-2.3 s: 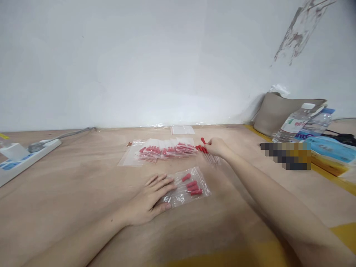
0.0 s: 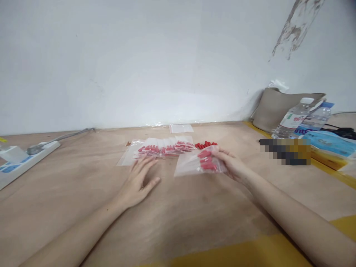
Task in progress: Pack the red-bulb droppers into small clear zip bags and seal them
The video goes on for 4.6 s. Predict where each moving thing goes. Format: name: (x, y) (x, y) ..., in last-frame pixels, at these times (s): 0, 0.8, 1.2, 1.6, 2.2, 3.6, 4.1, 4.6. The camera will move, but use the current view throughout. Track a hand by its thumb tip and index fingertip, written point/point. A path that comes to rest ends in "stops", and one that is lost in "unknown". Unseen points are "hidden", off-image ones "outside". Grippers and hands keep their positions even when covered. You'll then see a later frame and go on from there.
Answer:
clear zip bag: (199, 161) (225, 146) stops
clear zip bag: (128, 154) (131, 153) (128, 156) (116, 153) (187, 186) stops
red-bulb dropper: hidden hidden hidden hidden (215, 151) (210, 156) (200, 181) (197, 182)
left hand: (156, 177)/(158, 162) (132, 164)/(131, 165) (121, 165)/(120, 172) (100, 149)/(102, 145) (165, 189)/(175, 175) (170, 201)/(180, 188) (170, 198)/(180, 183) (172, 202)/(180, 187)
right hand: (211, 152)/(209, 151) (226, 146)/(228, 143) (222, 147)/(224, 144) (223, 147)/(226, 147) (213, 153)/(220, 161) (203, 162)/(213, 145) (213, 180)/(210, 177) (207, 179)/(204, 176)

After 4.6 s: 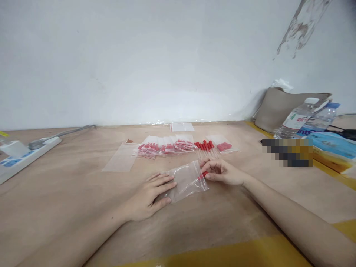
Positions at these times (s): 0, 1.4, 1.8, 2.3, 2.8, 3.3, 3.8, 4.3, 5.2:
red-bulb dropper: (196, 180) (187, 187) (186, 189) (186, 189) (186, 189) (186, 189) (186, 189) (186, 189) hidden
red-bulb dropper: hidden hidden (214, 149) (214, 148) (214, 159) (200, 173) (190, 182) (185, 185) hidden
red-bulb dropper: hidden hidden hidden hidden hidden (214, 150) (214, 150) (214, 150) (220, 146)
right hand: (206, 178)/(203, 175) (196, 177)/(199, 180) (205, 167)/(206, 165) (211, 148)/(214, 142) (212, 156)/(221, 143) (205, 167)/(207, 163) (198, 180)/(197, 178) (207, 178)/(198, 172) (219, 145)/(222, 135)

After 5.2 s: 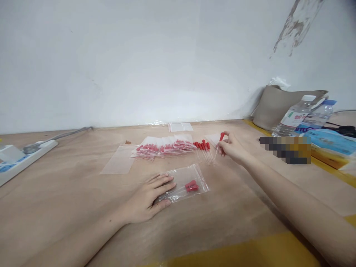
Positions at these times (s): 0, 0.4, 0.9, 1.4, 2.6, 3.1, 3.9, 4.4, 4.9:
red-bulb dropper: (219, 145) (207, 162) (189, 179) (184, 184) hidden hidden hidden hidden hidden
red-bulb dropper: (210, 151) (210, 151) (210, 151) (210, 151) (215, 150) (201, 166) (185, 182) hidden hidden
right hand: (217, 145)/(221, 134) (207, 159)/(217, 154) (195, 177)/(200, 173) (194, 177)/(194, 181) (213, 148)/(215, 150) (204, 162)/(209, 160) (194, 176)/(195, 178) (206, 147)/(209, 144) (211, 139)/(213, 132)

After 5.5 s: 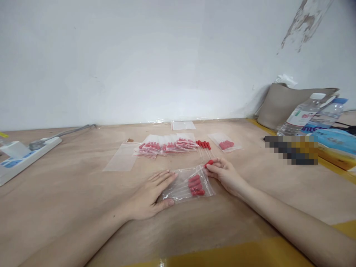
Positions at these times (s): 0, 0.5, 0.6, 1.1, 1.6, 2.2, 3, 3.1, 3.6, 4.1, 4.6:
clear zip bag: (188, 184) (187, 183) (186, 183) (188, 184) (224, 134) (218, 142) stops
clear zip bag: (121, 158) (121, 158) (121, 158) (121, 158) (127, 153) (118, 148) (179, 185) (177, 185) (177, 184) (181, 183) (181, 181)
red-bulb dropper: (202, 168) (186, 176) (185, 177) hidden hidden hidden hidden hidden hidden hidden hidden
red-bulb dropper: hidden hidden hidden (212, 150) (212, 150) (212, 150) (214, 139) (213, 144) (205, 159) (204, 163) (196, 176)
right hand: (206, 164)/(213, 162) (194, 170)/(192, 172) (194, 169)/(190, 174) (194, 173)/(199, 175) (236, 127)/(233, 131) (219, 145)/(228, 152) (214, 141)/(214, 141) (211, 143)/(215, 136) (201, 158)/(212, 149) (205, 157)/(215, 155) (203, 180)/(207, 173)

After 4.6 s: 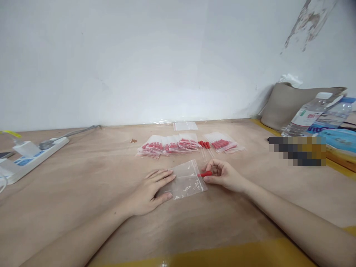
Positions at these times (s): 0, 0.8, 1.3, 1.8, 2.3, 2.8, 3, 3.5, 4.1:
red-bulb dropper: (198, 176) (191, 181) (188, 178) (191, 183) (191, 186) stops
red-bulb dropper: (210, 150) (210, 150) (210, 150) (210, 150) (210, 150) (209, 149) (214, 145) (202, 170) (190, 182)
right hand: (206, 180)/(209, 173) (197, 183)/(201, 180) (199, 172)/(199, 169) (205, 183)/(203, 179) (212, 155)/(211, 154) (207, 149)/(210, 149) (212, 145)/(216, 133) (207, 165)/(211, 160) (202, 179)/(200, 185)

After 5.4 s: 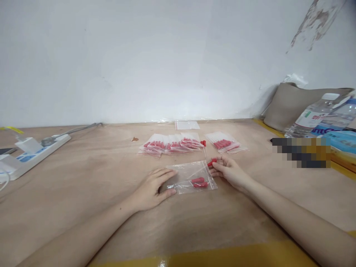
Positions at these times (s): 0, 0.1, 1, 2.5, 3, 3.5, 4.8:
red-bulb dropper: (205, 167) (202, 170) (191, 177) hidden hidden hidden hidden
red-bulb dropper: (205, 148) (205, 148) (205, 147) (191, 172) (188, 174) (188, 174) hidden
red-bulb dropper: hidden hidden hidden (206, 149) (206, 149) (220, 153) (189, 169)
right hand: (210, 163)/(213, 160) (208, 170)/(210, 167) (204, 150)/(207, 148) (197, 168)/(196, 170) (207, 150)/(210, 144) (219, 148)/(223, 136) (196, 165)/(202, 165)

